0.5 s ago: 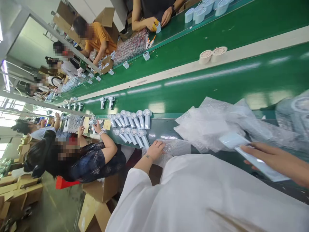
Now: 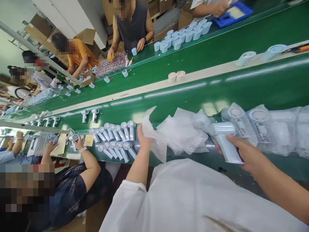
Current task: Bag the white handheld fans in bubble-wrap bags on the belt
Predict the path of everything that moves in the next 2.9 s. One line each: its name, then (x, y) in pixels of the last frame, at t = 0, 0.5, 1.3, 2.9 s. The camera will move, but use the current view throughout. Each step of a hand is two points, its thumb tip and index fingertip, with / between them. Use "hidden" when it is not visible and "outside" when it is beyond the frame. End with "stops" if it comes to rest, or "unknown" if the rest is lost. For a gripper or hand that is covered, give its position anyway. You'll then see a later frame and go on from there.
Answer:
white handheld fan: (227, 142) (213, 134) (228, 122) (205, 141)
bubble-wrap bag: (154, 135) (173, 132) (180, 135) (170, 137)
left hand: (150, 129)/(147, 124) (189, 128)/(187, 125) (201, 145)/(201, 127) (160, 126)/(157, 122)
right hand: (221, 138)/(219, 138) (215, 131)/(212, 133) (227, 130)/(224, 126) (201, 135)/(200, 139)

